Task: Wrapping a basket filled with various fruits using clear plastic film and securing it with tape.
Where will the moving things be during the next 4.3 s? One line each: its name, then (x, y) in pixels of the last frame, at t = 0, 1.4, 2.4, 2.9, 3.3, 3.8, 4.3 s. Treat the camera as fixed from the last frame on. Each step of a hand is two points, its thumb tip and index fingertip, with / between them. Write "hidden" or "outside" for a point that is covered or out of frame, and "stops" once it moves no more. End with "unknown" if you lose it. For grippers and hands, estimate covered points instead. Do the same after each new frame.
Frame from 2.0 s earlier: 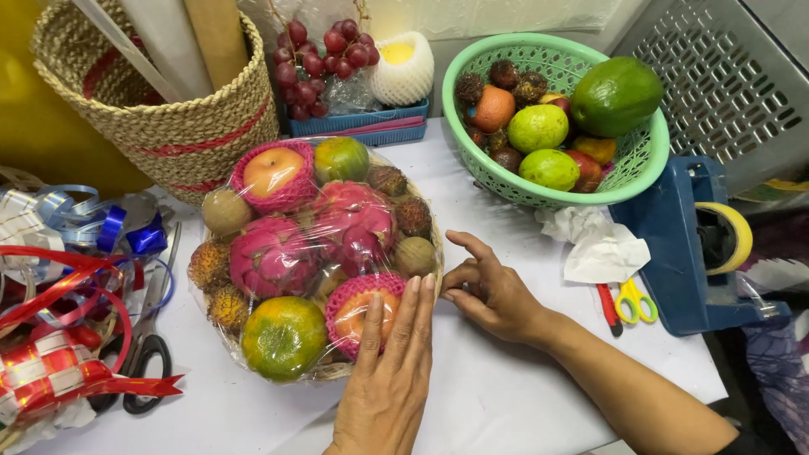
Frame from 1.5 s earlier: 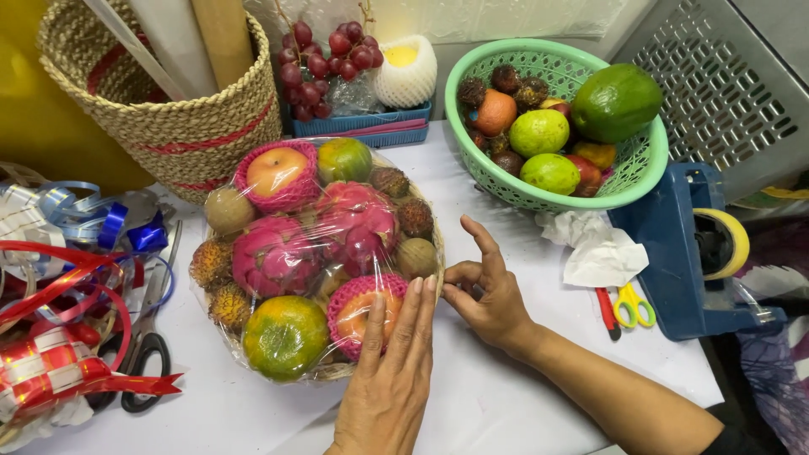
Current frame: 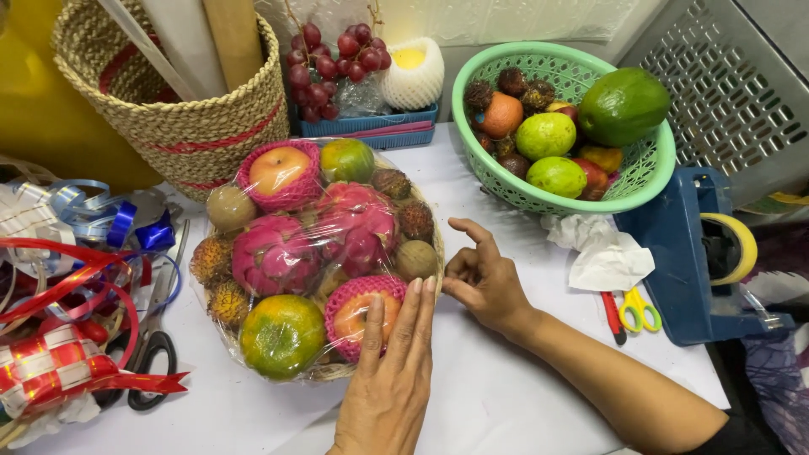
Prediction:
film-wrapped wicker fruit basket: (319, 257) (319, 257) (319, 257) (319, 257) (319, 257) (320, 258) (339, 252)
left hand: (428, 361)/(432, 303) (422, 364)/(434, 302) (418, 375)/(435, 307) (431, 405)/(446, 313) (354, 349)/(275, 242) (142, 267)/(191, 225) (176, 299)/(205, 264)
right hand: (442, 284)/(454, 223) (470, 281)/(469, 213) (454, 284)/(462, 222) (458, 276)/(466, 219) (473, 263)/(472, 213) (485, 262)/(456, 201) (501, 217)/(458, 166)

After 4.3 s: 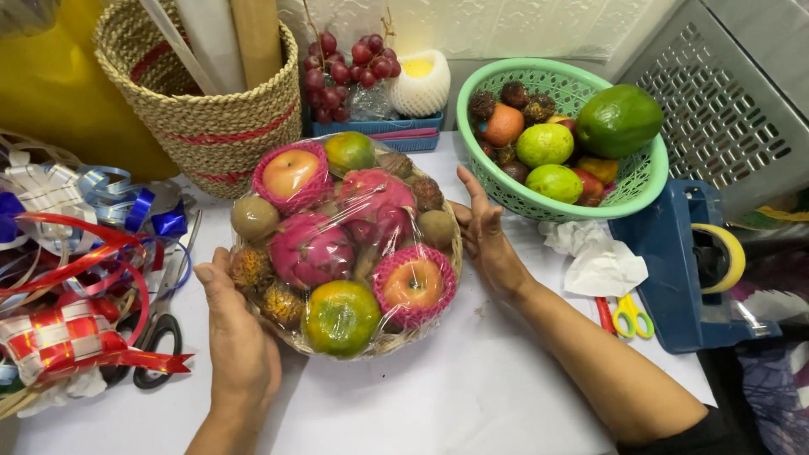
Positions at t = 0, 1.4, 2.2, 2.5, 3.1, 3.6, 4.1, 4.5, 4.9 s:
strip of clear tape: hidden hidden hidden hidden (741, 308) (746, 310) (764, 336) (760, 333) (758, 333)
left hand: (194, 275)/(218, 251) (441, 318)/(463, 268) (444, 329)/(464, 270) (443, 336)/(462, 277) (438, 336)/(457, 281) stops
right hand: (500, 213)/(461, 170) (464, 289)/(458, 266) (459, 316)/(452, 286) (474, 341)/(464, 305) (762, 315)/(753, 316) (761, 306)/(759, 309) (776, 344)/(768, 353) (765, 340)/(760, 347) (762, 341)/(758, 349)

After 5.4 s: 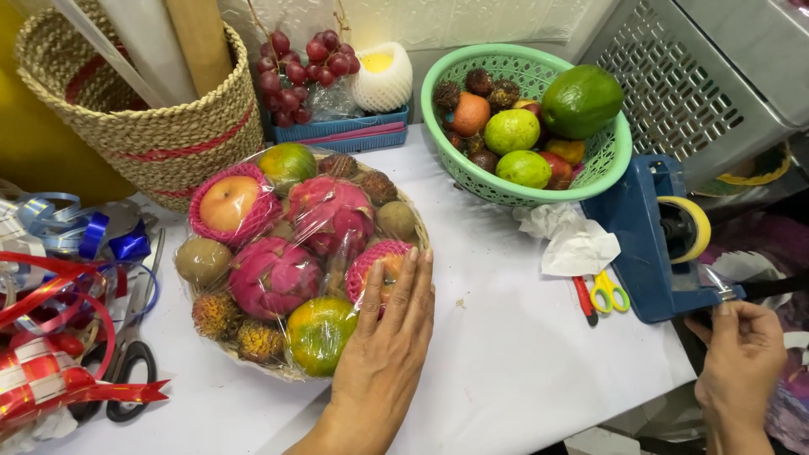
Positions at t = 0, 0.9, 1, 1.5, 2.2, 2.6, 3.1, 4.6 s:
strip of clear tape: (726, 297) (725, 299) (724, 299) (726, 298) (691, 311) (601, 293) (432, 270) hidden
right hand: (726, 303)/(725, 310) (724, 303)/(723, 309) (725, 302)/(724, 308) (726, 301)/(725, 310) (694, 324)/(694, 328) (615, 298)/(614, 296) (445, 278)/(437, 268) (428, 273)/(443, 203)

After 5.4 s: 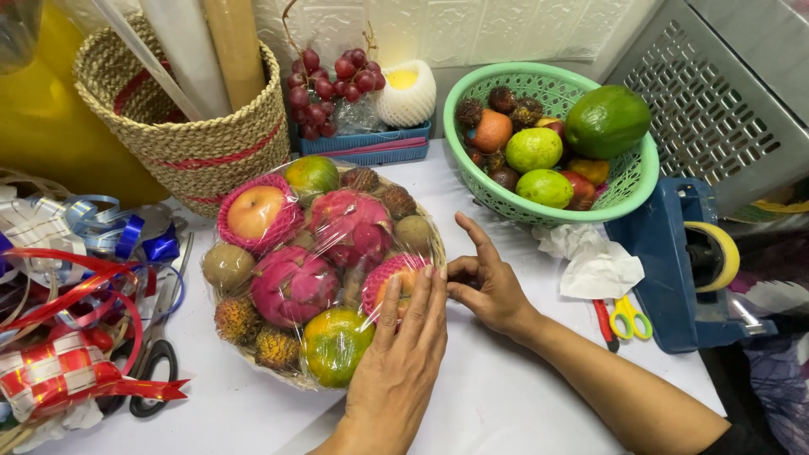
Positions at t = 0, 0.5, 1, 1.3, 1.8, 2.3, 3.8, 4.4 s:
right hand: (441, 289)/(460, 216) (441, 286)/(452, 227) (442, 278)/(446, 235) (443, 281)/(452, 227) (442, 284)/(447, 227) (453, 294)/(454, 228) (459, 256)/(455, 239) (447, 302)/(440, 309)

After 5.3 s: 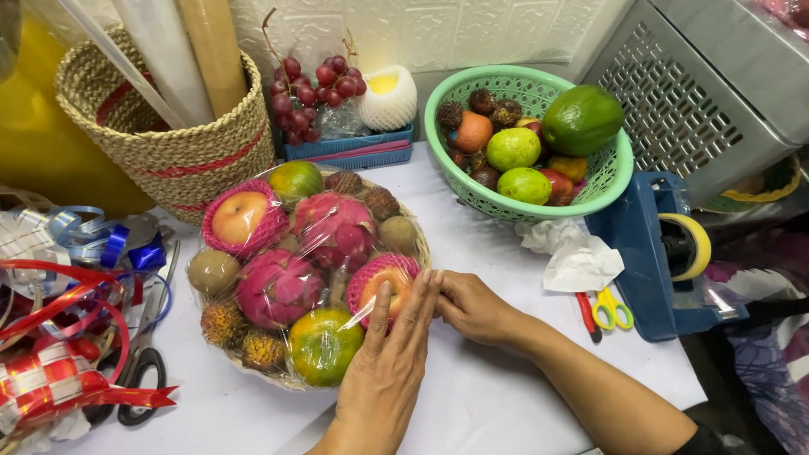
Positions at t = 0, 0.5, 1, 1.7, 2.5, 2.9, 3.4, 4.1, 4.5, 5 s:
film-wrapped wicker fruit basket: (310, 273) (310, 273) (310, 273) (309, 275) (288, 291) stops
left hand: (419, 357)/(439, 292) (364, 322)/(336, 254) (104, 259)/(149, 231) (123, 259)/(220, 232) (99, 349)/(171, 297) (100, 368)/(142, 302) (427, 403)/(410, 352) (445, 379)/(430, 314) (446, 385)/(439, 330) (470, 400)/(466, 347)
right hand: (427, 293)/(420, 301) (450, 284)/(432, 290) (442, 287)/(417, 290) (449, 240)/(409, 231) (432, 204)/(359, 215) (429, 193)/(364, 207) (434, 268)/(429, 264) (461, 276)/(451, 272) (728, 267)/(729, 269) (720, 292)/(711, 301)

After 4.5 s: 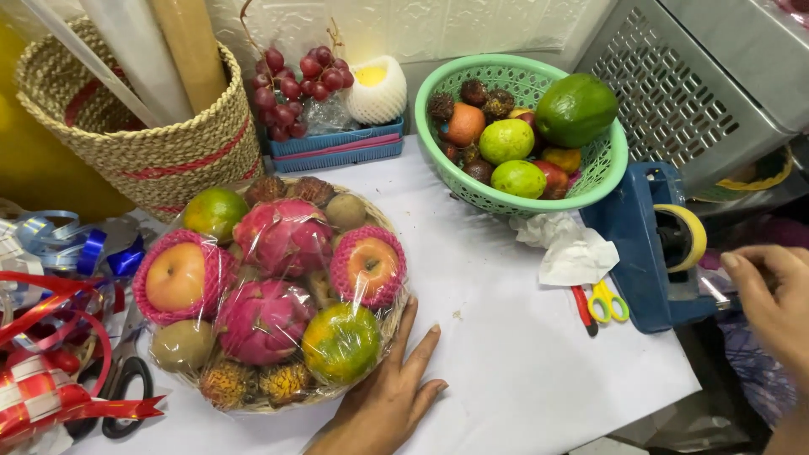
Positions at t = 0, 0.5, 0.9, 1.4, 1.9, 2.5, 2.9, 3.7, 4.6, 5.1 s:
strip of clear tape: hidden (701, 278) (726, 279) (727, 304) (726, 306) (725, 307) (724, 306) (570, 297) (406, 304) (411, 307)
left hand: (444, 383)/(436, 327) (469, 399)/(464, 346) (417, 375)/(417, 313) (378, 338)/(376, 275) (401, 356)/(415, 314) (392, 352)/(406, 309) (391, 354)/(407, 312) (410, 371)/(415, 318) (396, 301)/(392, 311) (414, 303)/(411, 314)
right hand: (725, 257)/(725, 259) (715, 281)/(706, 290) (742, 284)/(743, 292) (732, 315)/(723, 322) (725, 313)/(720, 320) (719, 313)/(718, 324) (722, 316)/(719, 323) (586, 293)/(581, 291) (417, 305)/(406, 305) (421, 307)/(418, 256)

